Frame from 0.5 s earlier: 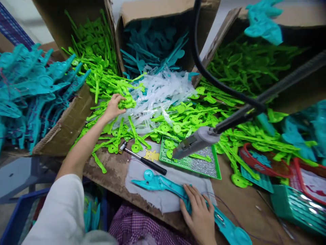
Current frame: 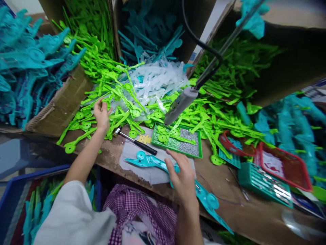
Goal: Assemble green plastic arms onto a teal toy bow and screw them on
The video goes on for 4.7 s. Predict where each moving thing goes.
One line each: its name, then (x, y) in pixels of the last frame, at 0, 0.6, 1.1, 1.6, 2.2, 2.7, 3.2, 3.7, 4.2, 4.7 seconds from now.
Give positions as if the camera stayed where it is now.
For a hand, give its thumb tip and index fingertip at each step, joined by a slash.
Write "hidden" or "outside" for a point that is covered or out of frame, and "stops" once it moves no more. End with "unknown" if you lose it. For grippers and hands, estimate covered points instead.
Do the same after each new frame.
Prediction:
green plastic arm with disc: hidden hidden hidden hidden (86, 130) (86, 142) (127, 163) (130, 157) (125, 154) (125, 156)
left hand: (108, 103)/(105, 99) (111, 114)/(107, 114) (99, 121)/(97, 118) unknown
right hand: (165, 159)/(164, 150) (137, 140)/(135, 138) (132, 149)/(131, 147) (137, 152)/(136, 152) (141, 154)/(141, 154) (129, 142)/(128, 143) (172, 159)/(173, 161) (142, 149)/(139, 144) (140, 166)/(137, 157) (135, 174)/(134, 162)

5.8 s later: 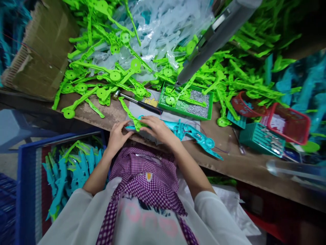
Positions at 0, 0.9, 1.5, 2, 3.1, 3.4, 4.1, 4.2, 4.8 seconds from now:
teal toy bow body: (179, 130) (174, 131) (175, 132) (174, 133) (171, 138) (174, 140) (181, 139) stops
left hand: (132, 132)/(130, 123) (126, 133)/(126, 132) (126, 132)/(127, 131) (126, 132)/(127, 131) (121, 132)/(121, 123) (135, 131)/(132, 123) (132, 93)/(133, 91) (136, 97)/(135, 96) (123, 102)/(123, 97)
right hand: (140, 131)/(137, 123) (138, 131)/(133, 123) (136, 129)/(133, 121) (133, 129)/(130, 122) (164, 115)/(162, 121) (153, 117)/(153, 119) (222, 144)/(219, 140) (222, 148)/(218, 147) (221, 132)/(216, 131)

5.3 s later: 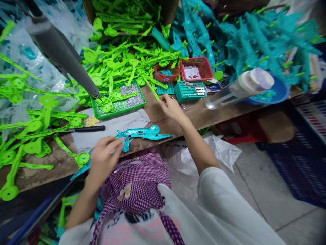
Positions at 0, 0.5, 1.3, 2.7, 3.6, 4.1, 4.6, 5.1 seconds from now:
green plastic arm with disc: (69, 152) (69, 152) (69, 152) (69, 152) (69, 152) (63, 160) (66, 159) (66, 157)
green plastic arm with disc: (154, 93) (162, 106) (157, 113) (157, 115) stops
thin purple string: (149, 122) (154, 121) (128, 121) (108, 147) (109, 139) (66, 159) (70, 151) (60, 165)
left hand: (120, 145)/(126, 139) (152, 125)/(152, 125) (118, 114)/(112, 110) (118, 147)/(123, 145) (67, 164)/(65, 160) (63, 162)/(66, 161) (77, 168)/(82, 166) (73, 164)/(70, 156)
right hand: (158, 101)/(158, 102) (168, 112)/(171, 112) (155, 131)/(157, 125) (110, 151)/(103, 147) (162, 109)/(166, 117) (79, 157)/(82, 149) (84, 156)/(75, 145) (63, 163)/(75, 160)

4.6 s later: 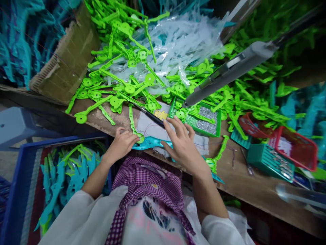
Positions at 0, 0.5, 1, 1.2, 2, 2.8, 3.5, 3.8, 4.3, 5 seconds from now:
thin purple string: (150, 125) (138, 129) (134, 118) (134, 117) (135, 121) (132, 116) (157, 134) (160, 134) (166, 136) (166, 137)
left hand: (138, 139)/(138, 140) (135, 133)/(136, 126) (136, 131)/(138, 127) (136, 131)/(138, 127) (136, 131)/(139, 128) (129, 120)/(132, 115) (129, 118)/(133, 116) stops
right hand: (158, 138)/(157, 123) (138, 129)/(140, 132) (133, 116)/(135, 119) (134, 115)/(136, 118) (135, 118)/(135, 121) (135, 115)/(137, 117) (129, 126)/(129, 126) (131, 128)/(130, 125) (138, 126)/(139, 124) (136, 132)/(137, 132)

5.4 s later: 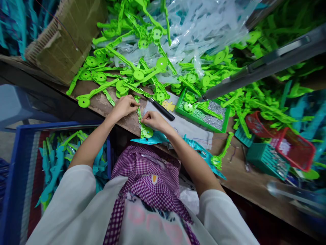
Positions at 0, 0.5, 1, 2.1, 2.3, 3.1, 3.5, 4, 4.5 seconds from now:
thin purple string: (172, 129) (171, 129) (171, 127) (146, 121) (147, 121) (150, 123) (154, 125) (155, 127) (164, 133)
left hand: (137, 107)/(140, 106) (137, 107)/(140, 106) (137, 108)/(140, 107) (137, 108)/(140, 106) (137, 108)/(140, 105) (144, 125)/(143, 126) (145, 124)/(142, 126) (145, 124)/(144, 123) (141, 128)/(155, 135)
right hand: (141, 121)/(143, 122) (141, 121)/(144, 121) (140, 115)/(141, 113) (144, 130)/(142, 129) (144, 132)/(141, 129) (156, 132)/(149, 130) (160, 139)/(153, 132) (159, 139)/(155, 137) (167, 139)/(162, 137)

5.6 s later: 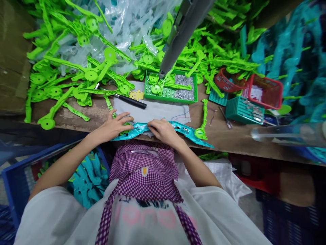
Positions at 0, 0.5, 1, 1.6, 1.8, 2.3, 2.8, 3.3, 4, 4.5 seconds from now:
thin purple string: (176, 116) (178, 116) (179, 116) (178, 116) (179, 115) (178, 115) (180, 115) (188, 113) stops
left hand: (119, 127)/(134, 130) (121, 127)/(137, 130) (120, 126)/(136, 129) (121, 127)/(138, 129) (122, 128)/(137, 130) (123, 128)/(135, 130) (121, 127)/(136, 130) (116, 126)/(130, 125) (119, 76)/(123, 72) (129, 49)/(123, 34)
right hand: (149, 127)/(147, 128) (153, 125)/(152, 127) (152, 124)/(153, 125) (154, 123)/(155, 124) (154, 124)/(155, 125) (152, 127)/(150, 123) (142, 130)/(138, 126) (161, 109)/(154, 104) (137, 136)/(132, 135) (147, 137)/(140, 136)

